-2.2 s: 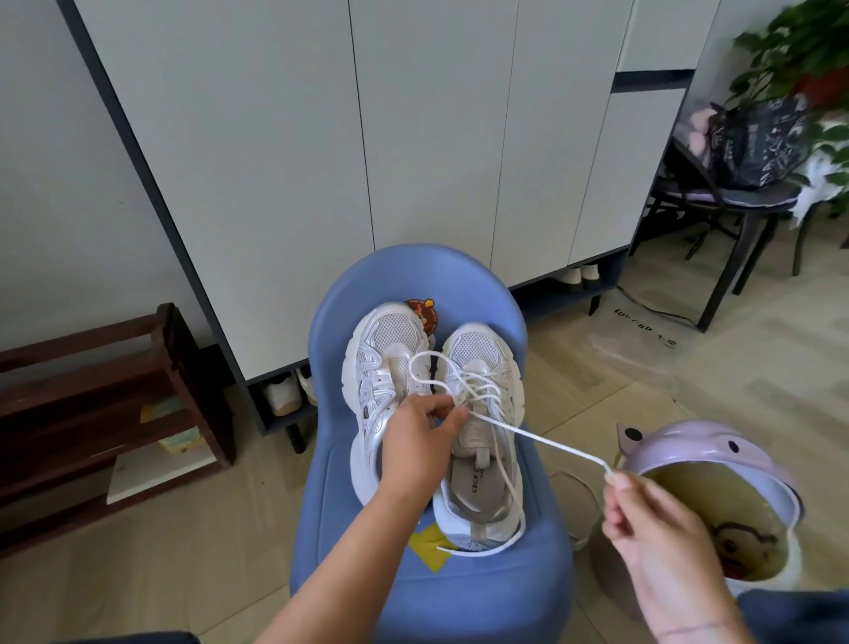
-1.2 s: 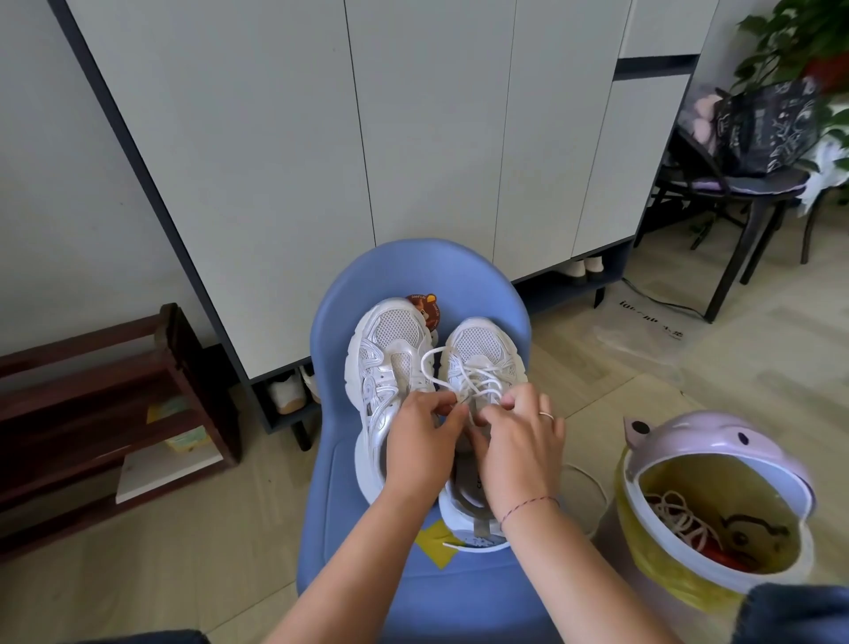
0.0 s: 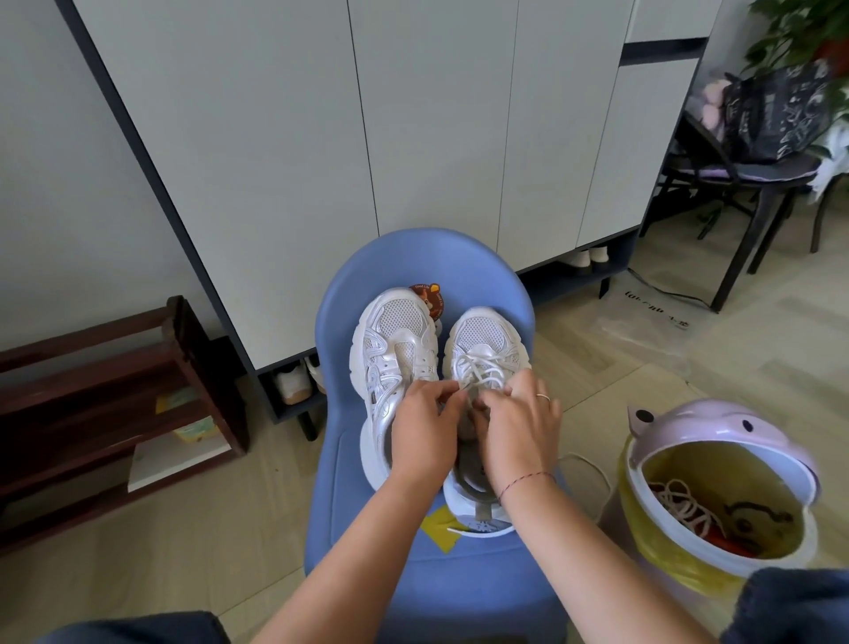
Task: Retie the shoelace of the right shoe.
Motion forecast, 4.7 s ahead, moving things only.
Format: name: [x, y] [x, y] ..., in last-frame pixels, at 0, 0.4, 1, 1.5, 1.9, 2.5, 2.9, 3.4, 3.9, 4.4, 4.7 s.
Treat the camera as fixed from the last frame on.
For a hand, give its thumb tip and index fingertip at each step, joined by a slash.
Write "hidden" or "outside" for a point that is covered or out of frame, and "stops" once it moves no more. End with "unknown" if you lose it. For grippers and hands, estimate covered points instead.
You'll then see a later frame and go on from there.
white shoelace: [480, 372] [490, 432] [515, 393] [521, 437] [498, 437] [510, 352] [497, 354] [494, 354] stops
white sneaker: [480, 412] [487, 418] [498, 405] [498, 405] [498, 405] [500, 412] stops
left hand: [459, 386]/[459, 380] [459, 386]/[459, 379] [515, 428]/[519, 429] [506, 386]/[521, 404] [455, 352]/[468, 369] [484, 417]/[509, 397] [480, 418]/[502, 397] [479, 421]/[495, 400] [483, 422]/[504, 401] [487, 426]/[505, 408] [486, 431]/[509, 403]
right hand: [479, 427]/[480, 422] [503, 467]/[509, 477] [542, 408]/[520, 407] [540, 473]/[522, 482] [545, 516]/[545, 540] [527, 385]/[516, 382] [526, 381]/[516, 387] [516, 379]/[512, 384] [506, 390]/[502, 388] stops

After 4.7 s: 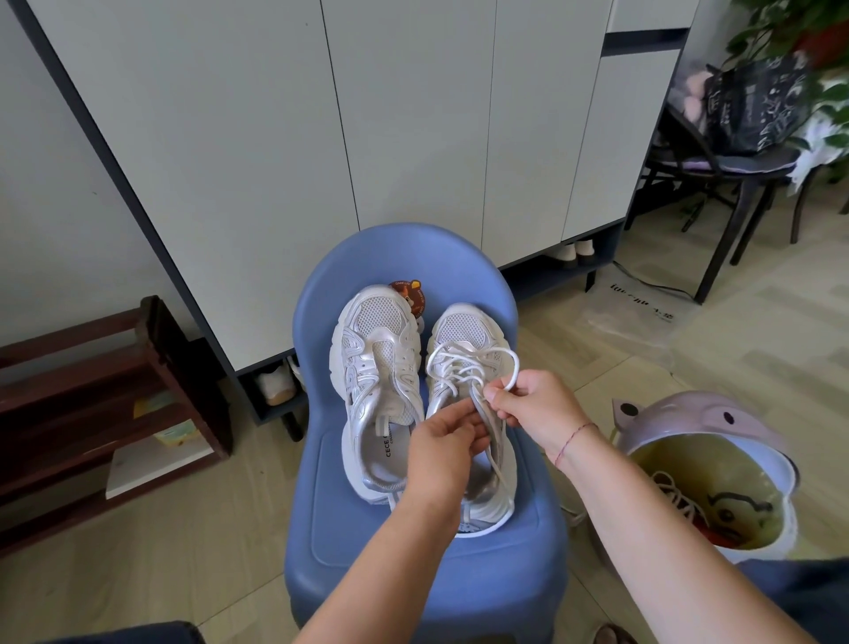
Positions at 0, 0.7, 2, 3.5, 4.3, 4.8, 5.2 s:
white shoelace: [475, 359] [475, 366] [468, 377] [464, 421] [464, 440] [471, 406] [445, 385]
white sneaker: [474, 412] [472, 414] [457, 433] stops
left hand: [467, 431]/[489, 403] [468, 405]/[487, 407] [452, 415]/[455, 401] [459, 458]/[451, 492] [471, 449]/[451, 456] [392, 397]/[398, 420] [406, 355]/[423, 357]
right hand: [485, 389]/[484, 392] [489, 391]/[486, 393] [472, 418]/[495, 401] [483, 455]/[498, 473] [474, 426]/[450, 449] [538, 436]/[526, 436] [399, 445]/[398, 436]

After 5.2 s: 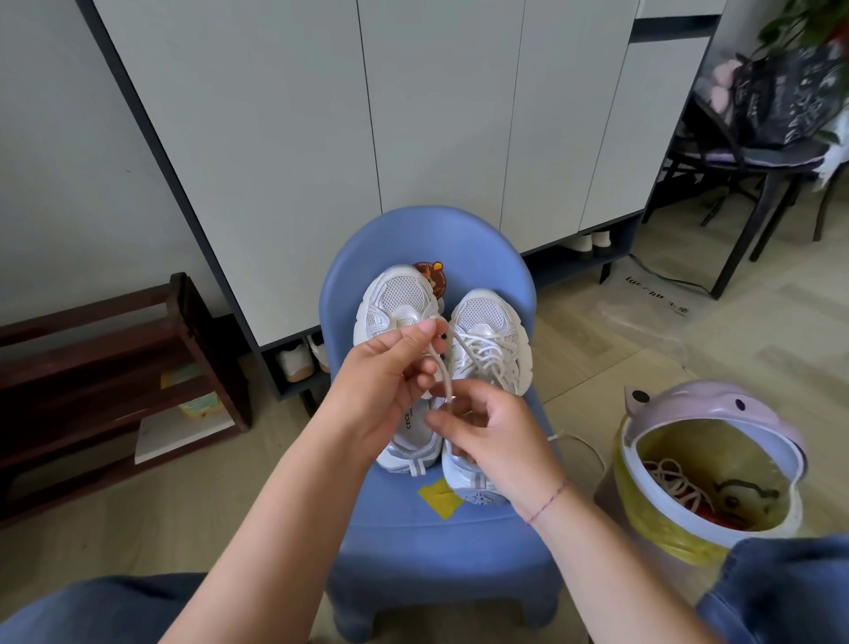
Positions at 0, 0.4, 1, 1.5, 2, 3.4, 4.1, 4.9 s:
white shoelace: [471, 356] [459, 344] [457, 343] [472, 354] [478, 355] [487, 376] [520, 405] [505, 414]
white sneaker: [488, 372] [488, 372] [485, 371] [480, 375] [485, 377] [485, 387] [487, 395] [488, 402]
left hand: [435, 326]/[452, 329] [460, 365]/[459, 374] [436, 361]/[433, 360] [454, 361]/[457, 356] [459, 363]/[462, 356] [471, 373]/[458, 348] [468, 371]/[458, 348] [549, 321]/[545, 311]
right hand: [425, 411]/[425, 402] [444, 379]/[453, 413] [455, 369]/[453, 405] [473, 381]/[467, 402] [478, 380]/[465, 398] [510, 399]/[499, 403] [638, 456]/[622, 455] [583, 453]/[584, 456]

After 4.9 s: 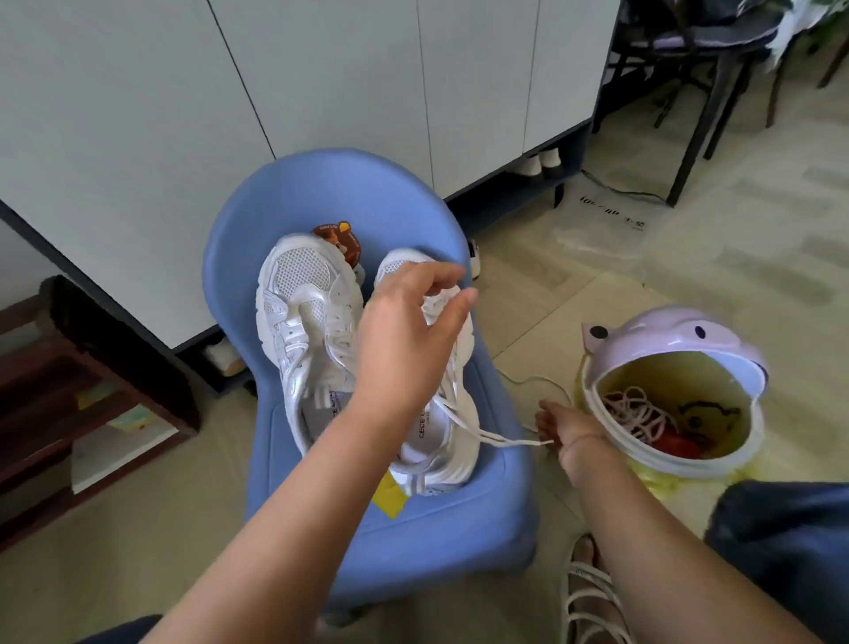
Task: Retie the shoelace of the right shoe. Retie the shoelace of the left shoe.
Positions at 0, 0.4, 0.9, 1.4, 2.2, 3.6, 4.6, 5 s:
white shoelace: [537, 381] [537, 381] [537, 381] [522, 394] [551, 325] [232, 325] [208, 373] [253, 312]
left hand: [469, 285]/[465, 272] [483, 289]/[479, 279] [531, 293]/[535, 282] [536, 293]/[537, 283] [513, 287]/[500, 256] [344, 352]/[351, 353] [261, 353]/[239, 385] [278, 275]/[279, 296]
right hand: [543, 404]/[544, 409] [513, 407]/[514, 403] [502, 422]/[514, 416] [510, 422]/[514, 425] [502, 237]/[499, 262] [243, 143]/[208, 161] [322, 250]/[315, 283] [357, 244]/[344, 251]

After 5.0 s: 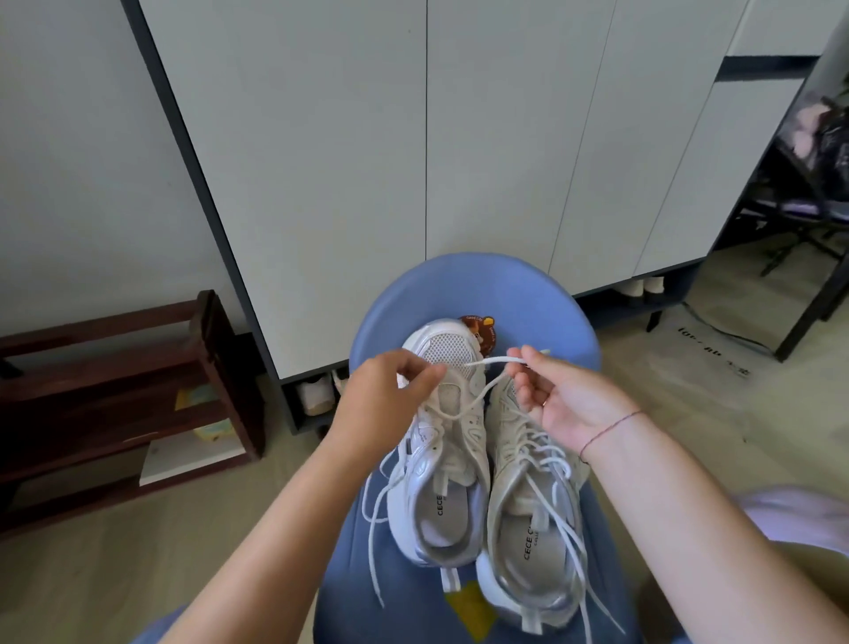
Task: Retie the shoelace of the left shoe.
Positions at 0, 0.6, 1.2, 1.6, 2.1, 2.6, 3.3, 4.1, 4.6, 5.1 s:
white shoelace: [458, 405] [494, 391] [460, 410] [478, 400] [484, 392] [491, 385] [483, 386] [472, 406] [472, 404] [462, 415]
left hand: [445, 360]/[438, 377] [486, 372]/[489, 377] [418, 359]/[422, 367] [453, 378]/[462, 396] [461, 378]/[473, 395] [457, 379]/[475, 393] [449, 367]/[475, 392] [457, 386]/[469, 399] [473, 397]/[476, 403] [424, 383]/[430, 393]
right hand: [517, 348]/[507, 352] [503, 352]/[516, 332] [509, 364]/[503, 369] [490, 377]/[488, 387] [500, 379]/[489, 389] [487, 377]/[482, 387] [457, 385]/[473, 383] [477, 395]/[472, 384] [478, 397]/[473, 384] [477, 396]/[476, 373]

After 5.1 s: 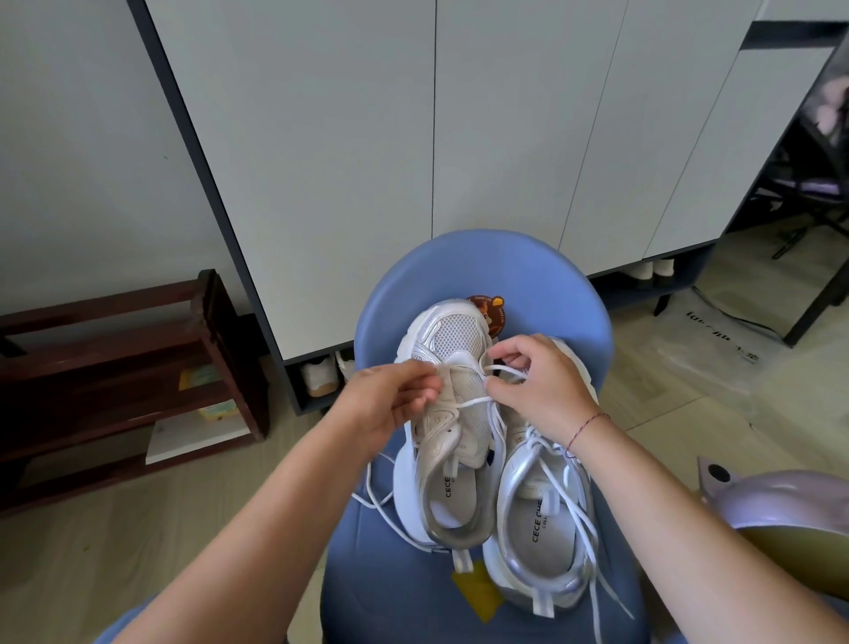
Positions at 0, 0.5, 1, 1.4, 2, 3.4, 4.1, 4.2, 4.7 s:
white shoelace: [471, 398] [440, 403] [461, 407] [457, 402] [461, 397] [424, 391] [435, 390] [426, 387] [413, 376]
left hand: [431, 366]/[438, 375] [360, 328]/[367, 349] [466, 395]/[451, 408] [462, 365]/[454, 378] [467, 369]/[465, 374] [378, 335]/[352, 307] [437, 367]/[435, 374] [414, 352]/[410, 362] [346, 323]/[333, 322]
right hand: [486, 379]/[485, 356] [477, 382]/[482, 349] [468, 387]/[480, 347] [460, 364]/[456, 364] [473, 400]/[475, 368] [495, 393]/[503, 406] stops

